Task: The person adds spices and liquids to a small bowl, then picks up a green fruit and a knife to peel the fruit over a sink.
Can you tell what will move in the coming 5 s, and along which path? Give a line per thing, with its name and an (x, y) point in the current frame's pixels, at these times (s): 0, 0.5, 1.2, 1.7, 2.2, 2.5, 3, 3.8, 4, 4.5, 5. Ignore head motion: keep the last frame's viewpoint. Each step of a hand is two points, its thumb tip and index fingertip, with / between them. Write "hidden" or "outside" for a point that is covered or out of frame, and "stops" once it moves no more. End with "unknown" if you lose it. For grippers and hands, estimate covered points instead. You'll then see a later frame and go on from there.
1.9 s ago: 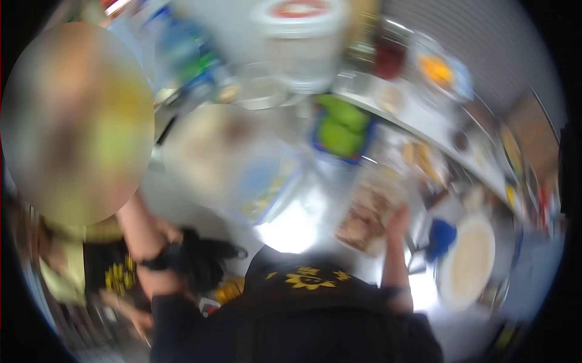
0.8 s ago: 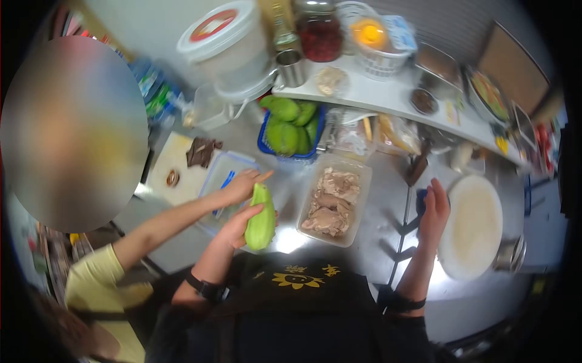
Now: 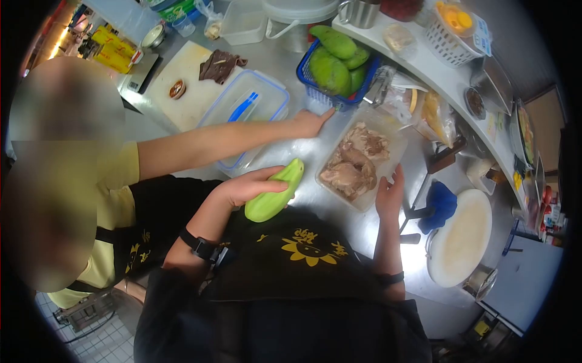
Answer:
peeled pale green papaya: (274, 192) (275, 214) (290, 226) (290, 225) (320, 161) (314, 158) (303, 167) stops
large green papaya with a dark end: (331, 73) (331, 73) (331, 73) (331, 73) (324, 65) (346, 74) (417, 126) (410, 99) stops
green papaya with black specks: hidden hidden hidden hidden hidden hidden (339, 84) (334, 86) (332, 78) (347, 63) (356, 62)
left hand: (286, 184)/(294, 176) (276, 202)/(285, 191) (272, 205)/(286, 190) (274, 205)/(286, 188) (313, 165)/(313, 137) (312, 148)/(312, 127) (344, 77)/(341, 73) (339, 80)/(358, 73) (337, 77)/(356, 62) (345, 58)/(348, 35) (340, 63)/(352, 40)
right hand: (384, 178)/(399, 165) (385, 178)/(397, 165) (390, 178)/(398, 162) (391, 179)/(399, 162) (318, 81)/(341, 59) (366, 74)/(367, 68) (440, 143)/(427, 133) (423, 127)/(397, 120) (405, 121)/(394, 116) (339, 90)/(338, 95) (324, 87)/(322, 84)

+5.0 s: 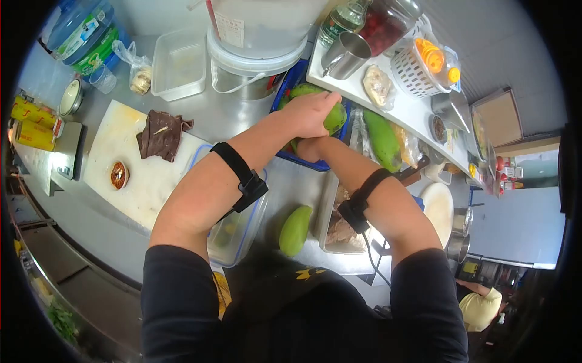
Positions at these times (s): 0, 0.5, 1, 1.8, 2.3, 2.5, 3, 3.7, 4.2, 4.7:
peeled pale green papaya: (296, 231) (296, 231) (296, 231) (296, 231) (296, 231) (296, 231) (296, 231) (300, 221) (256, 283) (142, 325)
large green papaya with a dark end: (383, 140) (383, 140) (383, 140) (383, 140) (379, 141) (379, 140) (339, 119) stops
green papaya with black specks: (329, 113) (328, 93) (297, 76) (313, 142) (307, 128) stops
knife with a lime green handle: hidden hidden hidden (430, 184) (414, 159) (410, 166) (395, 151) (398, 220) (310, 248) (111, 229)
left hand: (326, 131)/(337, 102) (326, 109)/(326, 73) (308, 96)/(296, 44) (362, 159)/(370, 141) (386, 138)/(372, 130) (379, 140)/(368, 134) (318, 146)/(305, 127) (308, 235)/(294, 211) (264, 308)/(253, 277) (127, 333)/(130, 319)
right hand: (298, 148)/(292, 141) (297, 147)/(298, 140) (294, 148)/(299, 143) (417, 191)/(413, 191) (405, 162)/(400, 156) (402, 166)/(400, 156) (379, 159)/(369, 149) (385, 224)/(378, 216) (299, 266)/(291, 258) (116, 244)/(123, 245)

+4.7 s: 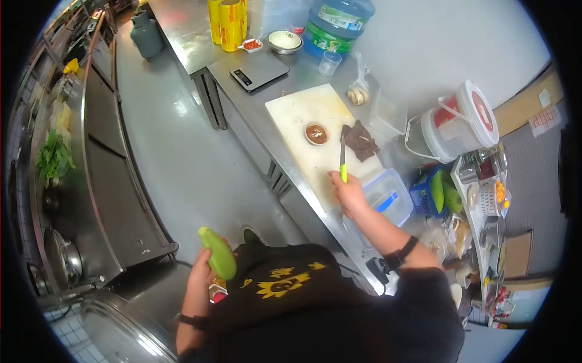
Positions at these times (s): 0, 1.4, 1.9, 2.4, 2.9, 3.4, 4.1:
peeled pale green papaya: (218, 253) (109, 142) (93, 67) (93, 36) (109, 14) (112, 10) (114, 1)
knife with a lime green handle: (343, 162) (132, 46) (125, 14) (115, 11) (126, 3) outside outside
small bowl of red sauce: (316, 134) (130, 62) (121, 25) (112, 19) (123, 8) outside outside
left hand: (209, 248)/(222, 239) (101, 132)/(107, 132) (90, 58)/(95, 60) (91, 31)/(96, 31) (108, 10)/(111, 11) (111, 7)/(114, 7) outside
right hand: (334, 174)/(332, 179) (130, 50)/(133, 53) (123, 17)/(124, 19) (114, 12)/(114, 14) (125, 4)/(125, 5) outside outside

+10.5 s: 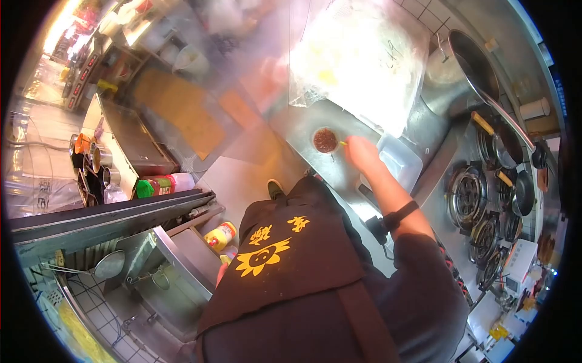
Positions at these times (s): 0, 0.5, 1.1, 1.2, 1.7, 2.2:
peeled pale green papaya: hidden (223, 267) (170, 320) (175, 320) (185, 336) (192, 341)
knife with a lime green handle: (341, 143) (338, 143) (145, 280) (145, 292) (122, 319) (125, 307)
right hand: (348, 147)/(349, 146) (353, 147)/(359, 155) (149, 273)/(147, 271) (148, 287)/(147, 285) (128, 325)/(126, 320) (126, 313)/(126, 311)

